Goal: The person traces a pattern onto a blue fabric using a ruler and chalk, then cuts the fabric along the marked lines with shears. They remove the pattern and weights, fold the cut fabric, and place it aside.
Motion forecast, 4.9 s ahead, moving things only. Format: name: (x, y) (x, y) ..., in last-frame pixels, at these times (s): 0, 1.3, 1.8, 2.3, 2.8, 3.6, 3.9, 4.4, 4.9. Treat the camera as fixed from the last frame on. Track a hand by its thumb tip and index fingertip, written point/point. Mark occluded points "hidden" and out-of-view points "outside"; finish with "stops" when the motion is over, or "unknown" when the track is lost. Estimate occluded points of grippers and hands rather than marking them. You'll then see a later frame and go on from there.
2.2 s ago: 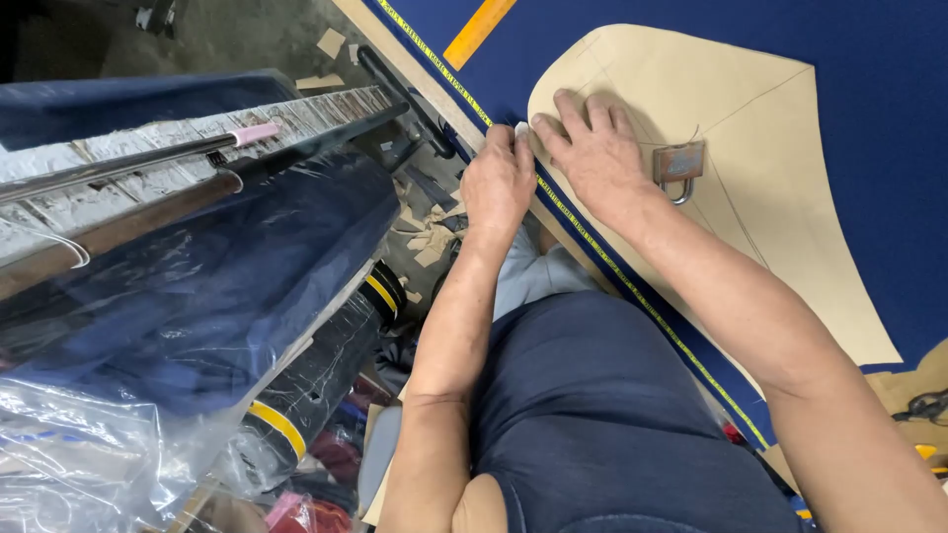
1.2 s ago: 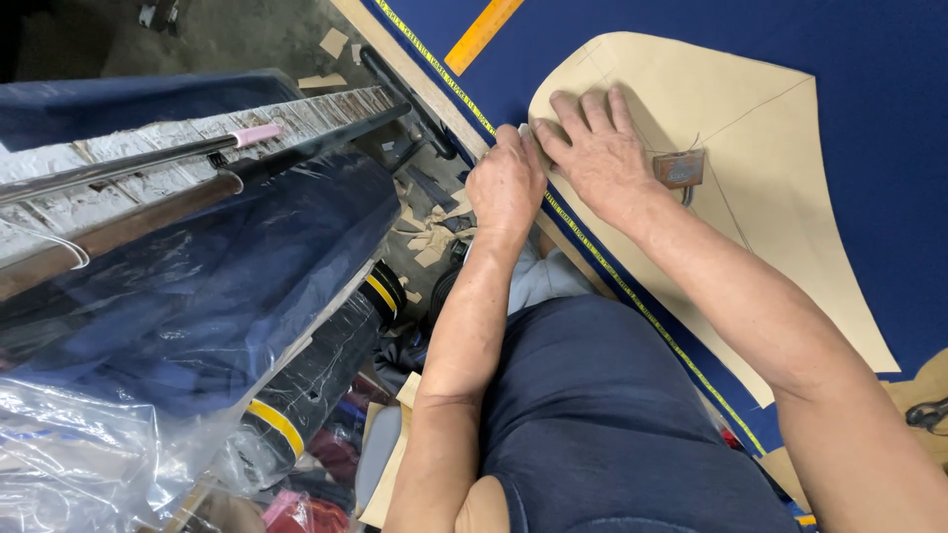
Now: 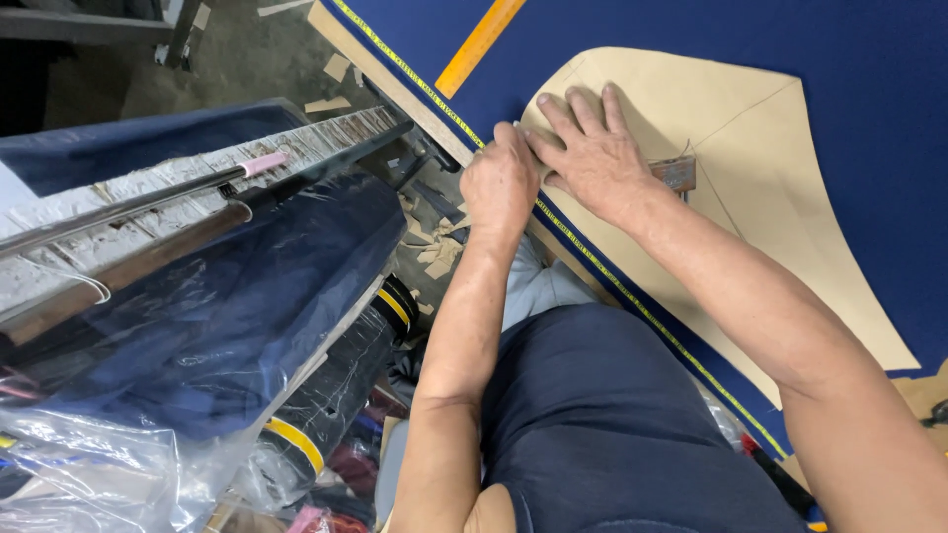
white tailor's chalk: (517, 126) (534, 92) hidden hidden hidden hidden hidden hidden hidden
left hand: (521, 133)/(511, 152) (534, 103)/(521, 121) (541, 91)/(528, 103) (549, 84)/(535, 93) (567, 72)/(550, 82) (575, 58)/(560, 61) (577, 51)/(566, 56) (580, 49)/(584, 47) (604, 33)/(607, 44)
right hand: (548, 183)/(527, 130) (546, 182)/(538, 111) (545, 182)/(542, 97) (548, 182)/(549, 101) (552, 175)/(553, 95) (550, 160)/(576, 70) (551, 160)/(578, 72) (552, 162)/(581, 70) (568, 155)/(583, 90)

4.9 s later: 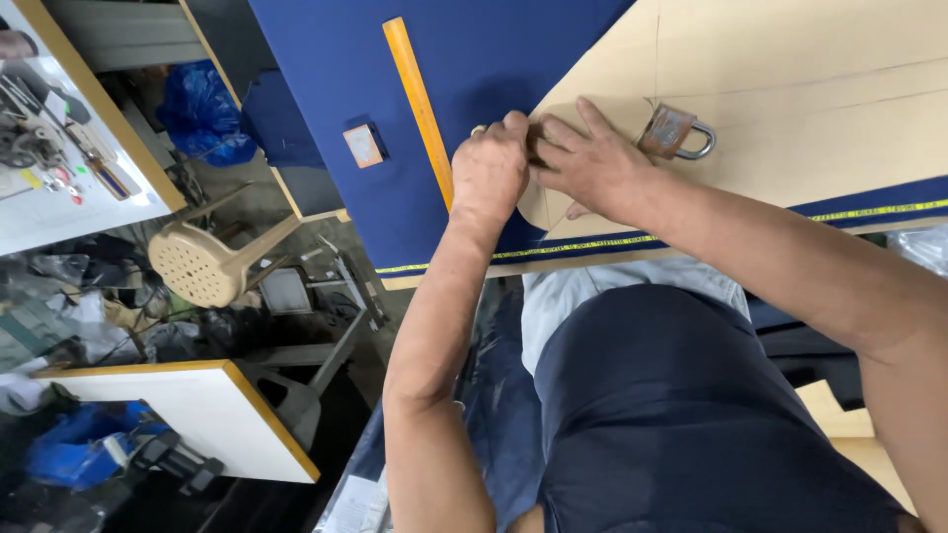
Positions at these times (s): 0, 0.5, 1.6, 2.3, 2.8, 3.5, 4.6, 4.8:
orange ruler: (425, 123) (425, 123) (518, 133) (596, 123) (597, 81) (600, 75) (623, 57) (620, 54)
white tailor's chalk: hidden (456, 126) (480, 207) (510, 135) (525, 121) (535, 111) (578, 62) (580, 61)
left hand: (505, 139)/(514, 141) (454, 133)/(448, 137) (479, 207)/(475, 212) (502, 141)/(498, 139) (519, 126)/(508, 131) (528, 116)/(517, 121) (571, 69)/(556, 73) (571, 67)/(557, 74)
right hand: (571, 215)/(534, 172) (569, 216)/(525, 167) (498, 191)/(499, 170) (559, 147)/(635, 54) (546, 126)/(639, 36) (547, 123)/(634, 33) (572, 94)/outside (572, 94)/outside

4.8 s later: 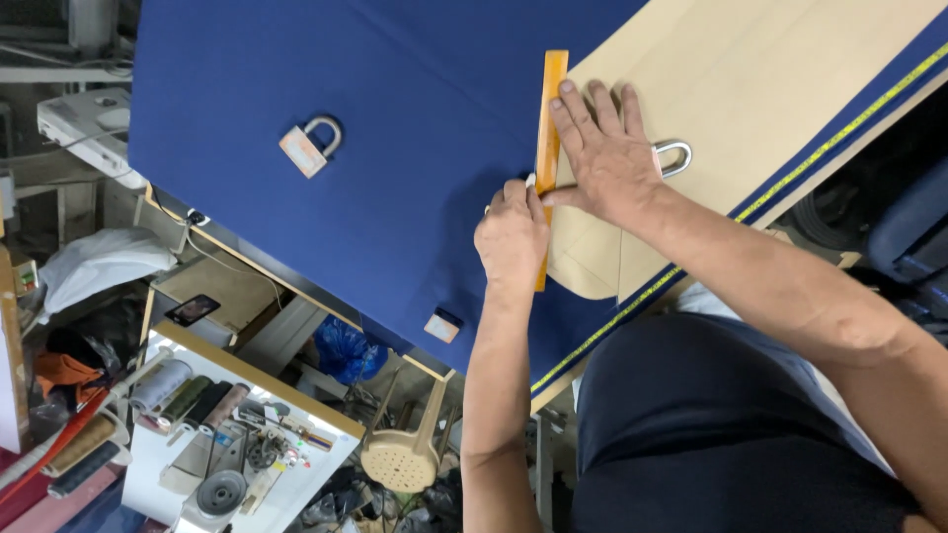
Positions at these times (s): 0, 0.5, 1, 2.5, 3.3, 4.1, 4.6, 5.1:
orange ruler: (547, 169) (547, 168) (546, 170) (678, 9) (658, 23) (651, 23) (651, 22) (636, 33)
white tailor's chalk: (530, 181) (530, 180) hidden (585, 139) (573, 146) (542, 86) stops
left hand: (527, 189)/(521, 201) (531, 190)/(525, 202) (533, 190)/(525, 182) (584, 147)/(576, 146) (572, 153)/(563, 158) (535, 87)/(528, 99) (519, 90)/(525, 98) (531, 94)/(524, 100)
right hand: (542, 201)/(557, 100) (551, 203)/(556, 105) (541, 200)/(553, 99) (648, 36)/outside (591, 66)/outside (585, 62)/outside stops

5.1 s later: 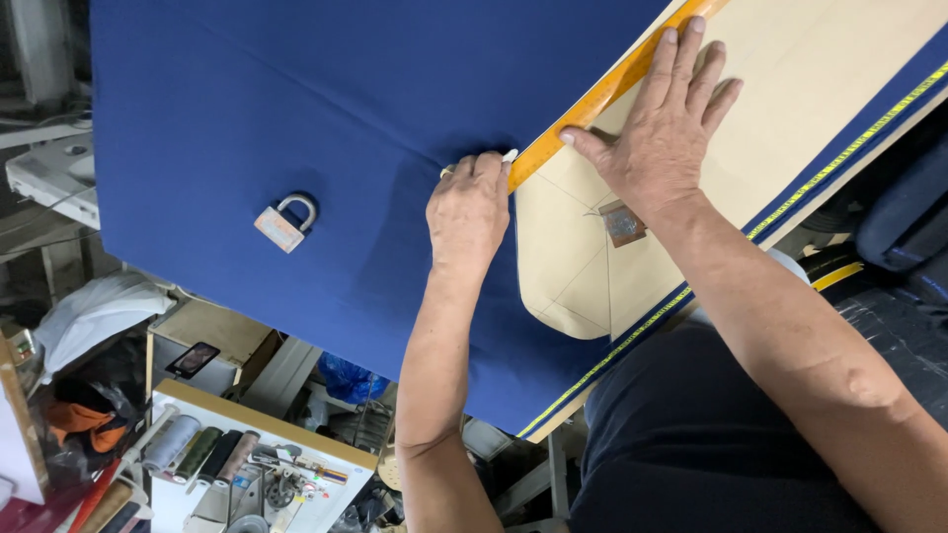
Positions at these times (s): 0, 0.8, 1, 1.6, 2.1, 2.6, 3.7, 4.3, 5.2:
orange ruler: (604, 95) (613, 87) (624, 79) (653, 45) (658, 37) outside outside outside outside
white tailor's chalk: (510, 155) (525, 148) (559, 118) (573, 109) (609, 72) (647, 34) outside outside outside
left hand: (502, 163)/(495, 169) (510, 151)/(508, 175) (536, 127)/(539, 148) (550, 116)/(550, 140) (614, 47)/(621, 61) (615, 46)/(619, 64) outside outside outside
right hand: (555, 130)/(676, 34) (556, 127)/(676, 37) (554, 129)/(675, 36) (569, 121)/(684, 12) (595, 110)/(678, 18) (653, 37)/outside (682, 20)/outside outside outside

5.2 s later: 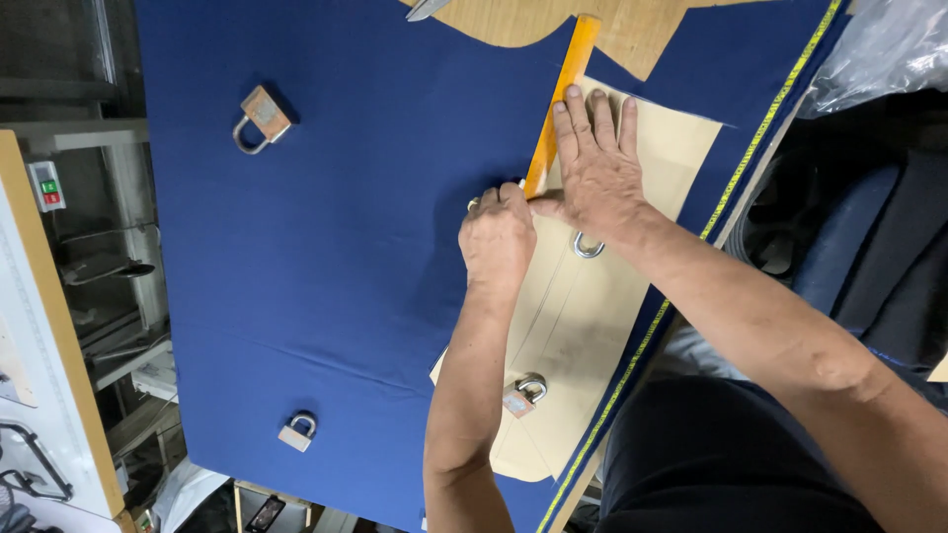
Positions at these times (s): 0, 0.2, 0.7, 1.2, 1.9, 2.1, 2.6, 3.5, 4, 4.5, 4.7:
orange ruler: (555, 121) (557, 118) (556, 123) (553, 118) (553, 140) (552, 150) (564, 157) outside outside (733, 9) (738, 17)
white tailor's chalk: (521, 185) (521, 184) hidden hidden hidden hidden hidden (711, 75) stops
left hand: (510, 199)/(510, 207) (508, 199)/(509, 206) (523, 147)/(527, 153) (525, 146)/(525, 153) (495, 270)/(490, 267) (499, 373)/(489, 379) (635, 418)/(632, 431) (709, 122)/(695, 110) (652, 405)/(645, 401) (599, 378)/(586, 366) (607, 272)/(597, 252)
right hand: (530, 213)/(559, 109) (532, 211)/(562, 109) (541, 205)/(561, 111) (545, 201)/(561, 103) (526, 203)/(561, 102) (531, 202)/(559, 103) (597, 108)/(582, 107) (765, 19)/(773, 4) (713, 101)/(721, 75) (699, 81)/(723, 57) (700, 109)/(719, 81)

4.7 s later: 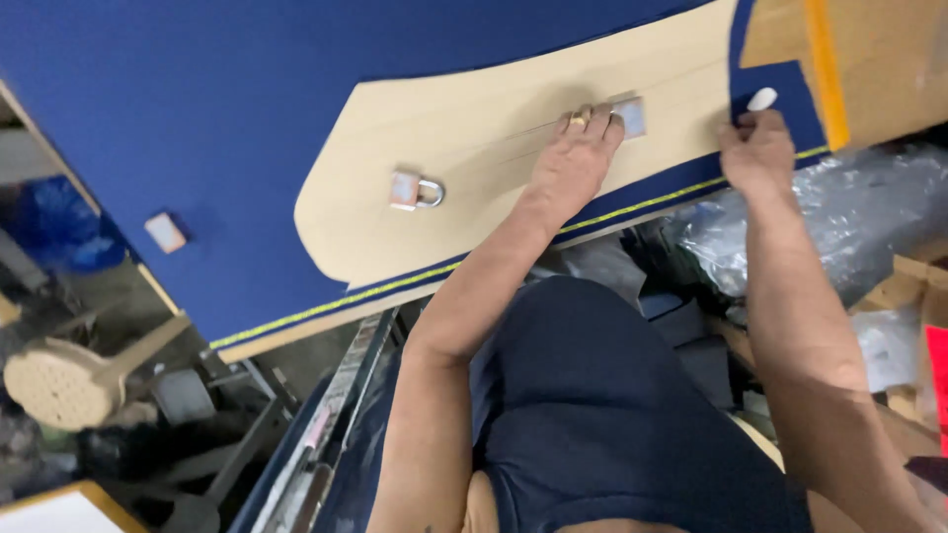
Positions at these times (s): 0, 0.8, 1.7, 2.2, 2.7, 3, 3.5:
beige paper sleeve pattern: (511, 148) (542, 137) (538, 198) (667, 203) (878, 211) (775, 177) (713, 161)
rusty padlock weight: (415, 191) (428, 192) (423, 199) (422, 166) (412, 186) stops
silver-faced padlock weight: (622, 120) hidden hidden hidden (563, 124) stops
left hand: (599, 144)/(615, 119) (405, 204)/(431, 160) (411, 209)/(419, 187) (418, 187)/(411, 148) (561, 147)/(577, 95) (628, 190)/(625, 147) (631, 182)/(614, 176)
right hand: (724, 123)/(744, 121) (730, 116)/(729, 107) (714, 250)/(706, 245) unknown

